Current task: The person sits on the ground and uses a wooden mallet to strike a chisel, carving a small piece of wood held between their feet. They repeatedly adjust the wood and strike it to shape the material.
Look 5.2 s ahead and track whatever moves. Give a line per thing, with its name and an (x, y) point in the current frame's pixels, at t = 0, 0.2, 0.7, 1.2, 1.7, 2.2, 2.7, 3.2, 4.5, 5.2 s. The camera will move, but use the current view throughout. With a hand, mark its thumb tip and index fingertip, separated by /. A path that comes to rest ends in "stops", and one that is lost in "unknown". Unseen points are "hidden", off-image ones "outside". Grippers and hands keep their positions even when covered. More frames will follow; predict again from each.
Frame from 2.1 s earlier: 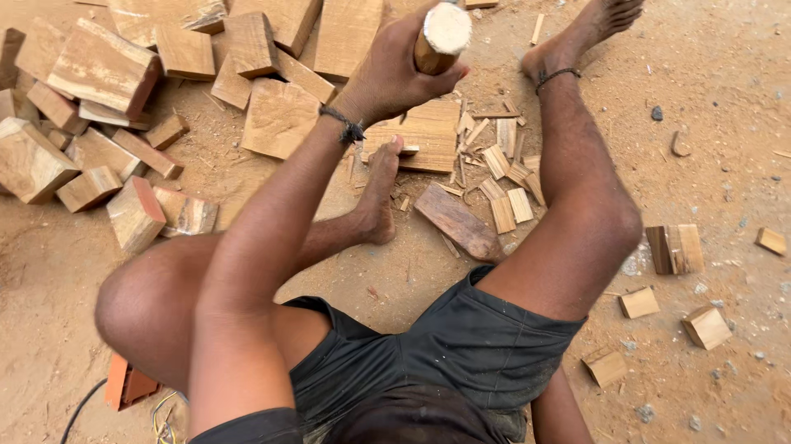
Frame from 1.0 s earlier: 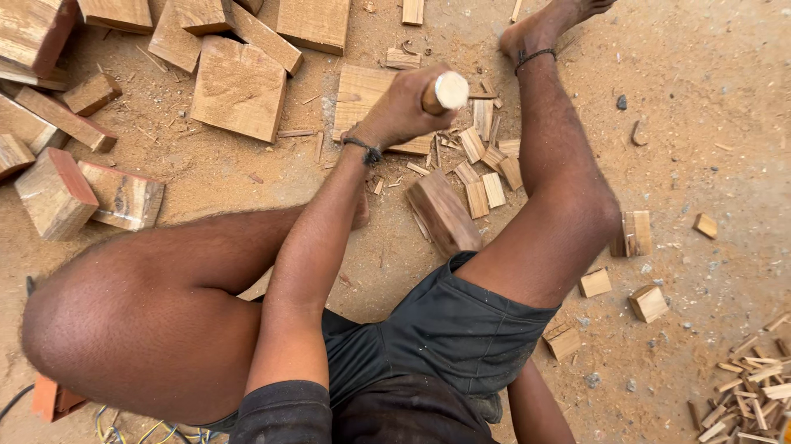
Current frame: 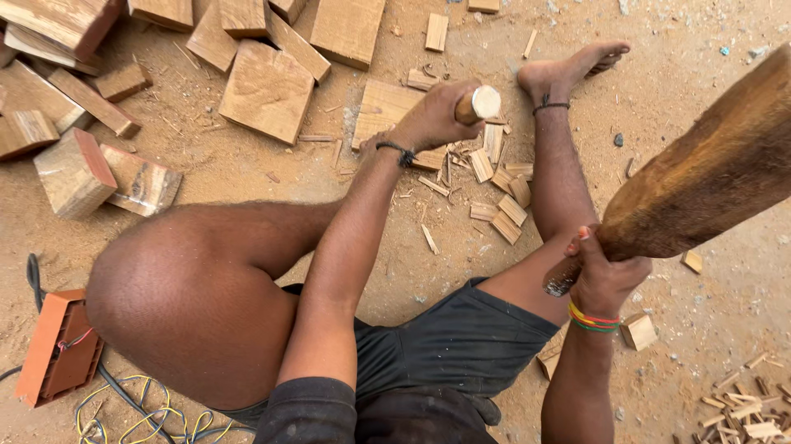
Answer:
wooden-handled chisel: (477, 105) (485, 119) (478, 103) (467, 106) (465, 112) (464, 117) (462, 122) (451, 115) (478, 108) (442, 102)
wooden mallet: (698, 179) (695, 165) (597, 100) (589, 100) (500, 121) (500, 123) (562, 110) (531, 127) (571, 119) (516, 100)
left hand: (485, 128)/(488, 96) (486, 140)/(490, 109) (484, 127)/(483, 103) (477, 130)/(476, 101) (463, 141)/(460, 120) (467, 139)/(462, 123) (469, 142)/(469, 116) (465, 134)/(461, 106) (483, 128)/(486, 103) (466, 117)/(463, 97)
right hand: (589, 227)/(609, 229) (587, 197)/(599, 206) (571, 177)/(619, 151) (577, 179)/(613, 162) (540, 189)/(570, 163) (519, 202)/(561, 157) (525, 186)/(593, 147) (510, 200)/(568, 159) (513, 193)/(588, 155) (562, 177)/(620, 115)

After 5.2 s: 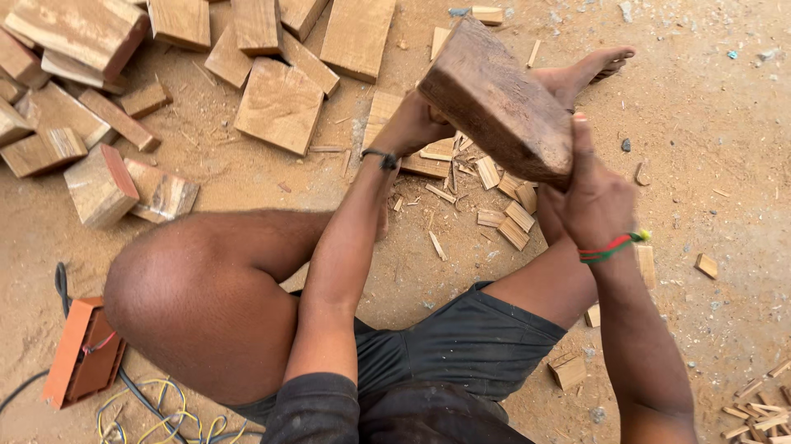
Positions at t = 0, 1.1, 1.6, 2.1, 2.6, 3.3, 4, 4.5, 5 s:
wooden-handled chisel: (438, 113) (453, 118) (452, 117) (450, 123) (441, 114) (425, 117) (412, 120) (432, 115) (439, 114)
wooden mallet: (504, 109) (574, 142) (603, 133) (605, 122) (622, 90) (462, 115) (537, 162) (566, 178) (557, 173)
left hand: (461, 127)/(457, 108) (468, 138)/(462, 106) (465, 136)/(461, 107) (465, 147)/(462, 120) (454, 137)/(452, 103) (440, 136)/(437, 123) (431, 132)/(417, 108) (450, 123)/(437, 105) (454, 136)/(451, 110)
right hand: (556, 182)/(607, 119) (531, 205)/(579, 177) (542, 209)/(584, 180) (539, 201)/(585, 174) (549, 173)/(613, 139) (515, 181)/(536, 108) (514, 227)/(560, 188) (524, 235)/(559, 207) (519, 236)/(556, 207)

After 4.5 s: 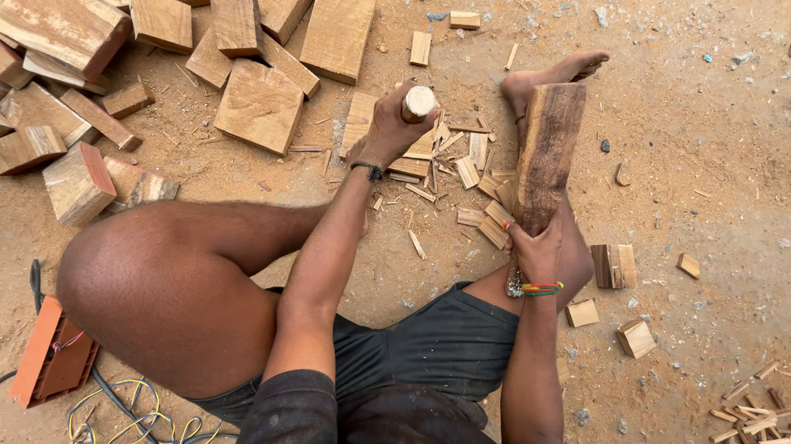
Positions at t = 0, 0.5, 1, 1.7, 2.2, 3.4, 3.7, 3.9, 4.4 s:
wooden-handled chisel: (417, 105) (423, 104) (427, 109) (403, 121) (384, 88) (353, 29) (330, 83) (355, 130) (311, 126)
wooden mallet: (546, 166) (538, 162) (584, 109) (442, 94) (501, 141) (470, 164) stops
left hand: (434, 113)/(421, 95) (437, 125)/(434, 100) (439, 137)/(440, 107) (420, 140)/(418, 124) (412, 100)/(398, 77) (330, 54)/(336, 10) (318, 89)/(319, 72) (341, 141)/(343, 121) (309, 145)/(317, 116)
right hand: (506, 222)/(540, 195) (502, 223)/(537, 195) (536, 188)/(607, 146) (486, 169)/(523, 93) (485, 194)/(517, 161) (425, 181)/(426, 164) (413, 174)/(417, 171) (381, 225)/(381, 223) (396, 195)/(392, 185)

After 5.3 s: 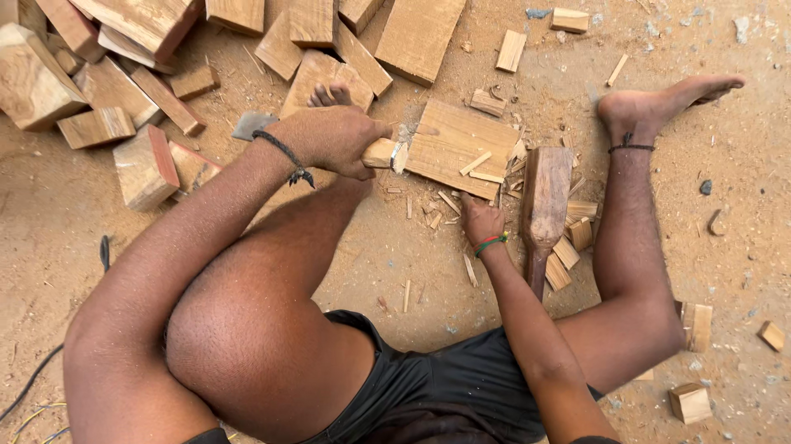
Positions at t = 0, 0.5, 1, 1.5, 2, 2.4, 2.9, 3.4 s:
wooden-handled chisel: (381, 153) (374, 148) (362, 138) (356, 129) (354, 138) (350, 137) stops
thin split wood stick: (486, 178) (486, 178) (486, 178) (486, 178) (486, 178) (486, 178) (486, 178) (472, 164)
left hand: (365, 178)/(374, 142) (358, 173)/(365, 138) (348, 167)/(353, 130) (342, 162)/(345, 128) stops
right hand: (467, 203)/(464, 191) (458, 201)/(462, 197) (450, 200)/(453, 190) (449, 198)/(451, 183) (427, 205)/(433, 203) (473, 160)/(475, 155) (451, 193)/(456, 186) (478, 173)/(483, 165)

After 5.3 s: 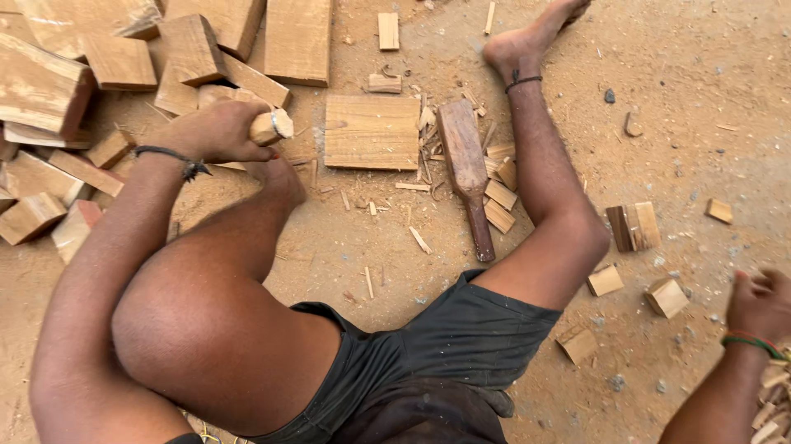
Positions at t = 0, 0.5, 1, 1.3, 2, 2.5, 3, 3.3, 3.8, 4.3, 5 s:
wooden-handled chisel: (266, 127) (265, 131) (265, 139) (254, 140) (258, 143) (252, 137) (253, 136) (251, 138) (260, 127) (258, 131) (279, 151)
wooden mallet: (463, 155) (458, 128) (390, 199) (403, 206) stops
small flat wood piece: hidden hidden (459, 152) (459, 152) (459, 152) (459, 152) (459, 152) (459, 152) (459, 152) (450, 160) (406, 132)
narrow wood strip: hidden hidden hidden (437, 146) (446, 144) (442, 153) (440, 164) hidden hidden hidden hidden
left hand: (274, 162)/(263, 127) (271, 164)/(268, 122) (268, 163)/(259, 135) (259, 169)/(255, 136) (262, 171)/(259, 132) (256, 169)/(252, 130) (259, 170)/(251, 123) (257, 171)/(255, 122) (269, 163)/(259, 126) (268, 156)/(264, 115) (294, 179)/(287, 144)

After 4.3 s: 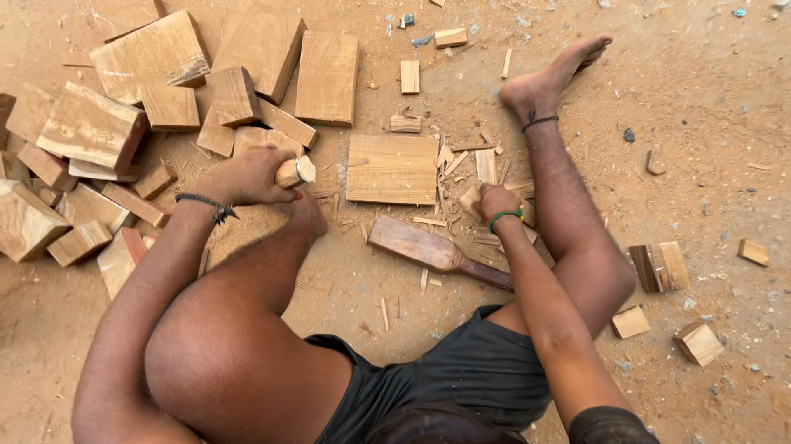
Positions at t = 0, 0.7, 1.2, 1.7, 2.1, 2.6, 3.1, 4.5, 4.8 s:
wooden-handled chisel: (290, 174) (308, 195) (326, 200) (298, 193) (219, 143) hidden hidden (419, 131) (430, 132)
wooden mallet: (423, 247) (423, 247) (423, 247) (423, 247) (430, 247) (432, 257) (579, 240) (576, 223) (575, 218)
small flat wood piece: (472, 200) (429, 174) (400, 175) (394, 179) (394, 179) (394, 179) (394, 179) hidden hidden
left hand: (298, 198)/(297, 159) (321, 221)/(317, 187) (330, 226)/(330, 193) (304, 219)/(303, 191) (247, 172)/(230, 131) (286, 116)/(271, 120) unknown
right hand: (475, 203)/(487, 194) (435, 177)/(438, 165) (407, 180)/(408, 169) (445, 198)/(452, 184) (473, 271)/(479, 239) (478, 285)/(486, 267) (540, 296)/(556, 267) (537, 279)/(547, 276) (531, 278)/(545, 274)

